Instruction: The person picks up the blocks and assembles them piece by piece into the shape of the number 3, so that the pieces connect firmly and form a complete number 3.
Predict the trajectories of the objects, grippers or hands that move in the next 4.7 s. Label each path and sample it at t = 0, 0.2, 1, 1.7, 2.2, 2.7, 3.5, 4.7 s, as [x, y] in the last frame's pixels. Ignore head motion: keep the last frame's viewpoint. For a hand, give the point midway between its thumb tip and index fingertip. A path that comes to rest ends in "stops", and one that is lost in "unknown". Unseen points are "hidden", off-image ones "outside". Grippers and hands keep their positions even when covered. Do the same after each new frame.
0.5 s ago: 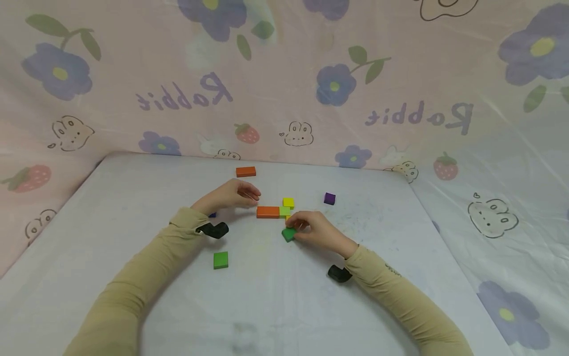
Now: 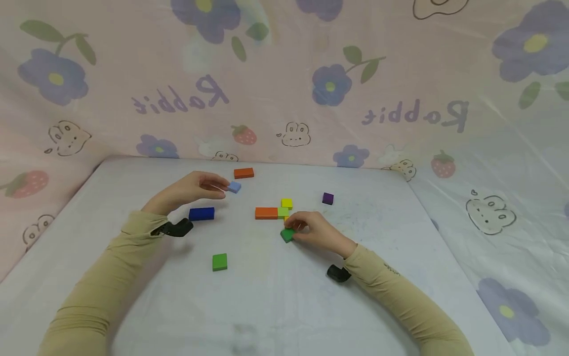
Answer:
dark blue rectangular block: [202, 214] [202, 214] [202, 214] [201, 213] [213, 217] [236, 224] [255, 236] [270, 243]
left hand: [228, 192] [214, 194] [198, 212] [198, 216] [209, 218] [233, 226] [252, 238] [269, 246]

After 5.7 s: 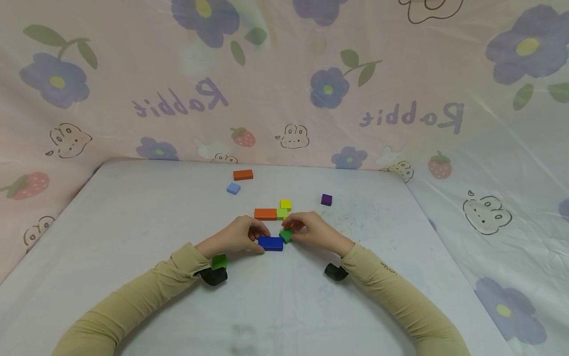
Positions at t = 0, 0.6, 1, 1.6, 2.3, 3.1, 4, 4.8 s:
bright green square block: [220, 262] [220, 262] [220, 262] [220, 262] [219, 262] [226, 252] [247, 243] [250, 243]
left hand: [269, 246] [258, 238] [233, 234] [220, 258] [221, 265] [229, 255] [251, 246] [254, 246]

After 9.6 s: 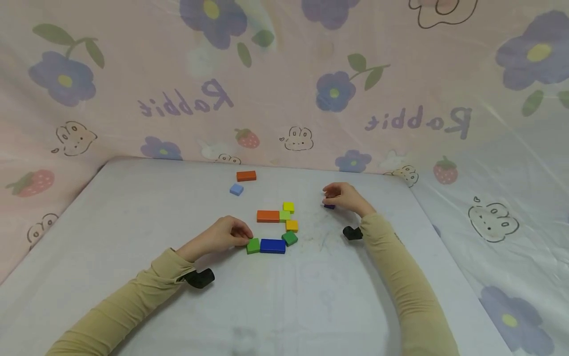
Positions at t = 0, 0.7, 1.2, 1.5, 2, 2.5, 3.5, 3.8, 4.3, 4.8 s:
purple square block: [330, 204] [330, 202] [325, 195] [315, 189] [294, 188] [286, 193] [285, 196] stops
right hand: [327, 196] [329, 201] [324, 194] [315, 189] [294, 187] [284, 192] stops

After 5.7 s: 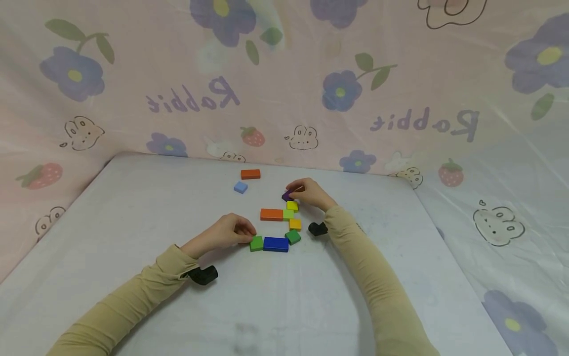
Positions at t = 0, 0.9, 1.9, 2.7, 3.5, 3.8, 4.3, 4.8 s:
orange rectangular block: [251, 174] [251, 174] [251, 174] [251, 174] [251, 174] [254, 173] [267, 179] [273, 187]
left hand: [255, 239] [240, 196] [243, 169] [247, 172] [247, 174] [250, 174] [264, 179] [270, 186]

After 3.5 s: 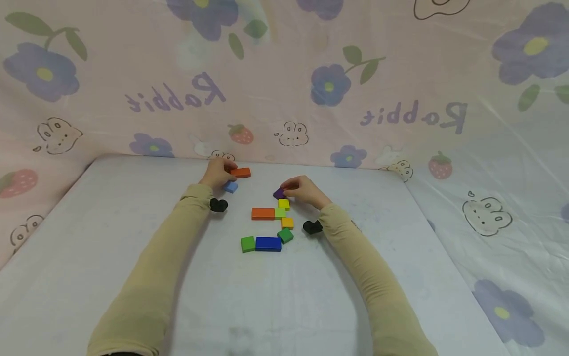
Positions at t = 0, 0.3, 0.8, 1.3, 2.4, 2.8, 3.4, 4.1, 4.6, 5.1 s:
orange rectangular block: [241, 173] [243, 172] [257, 178] [264, 185] stops
left hand: [237, 173] [239, 173] [254, 178] [261, 184] [264, 188] [263, 188] [261, 185] [240, 169] [228, 177] [230, 185]

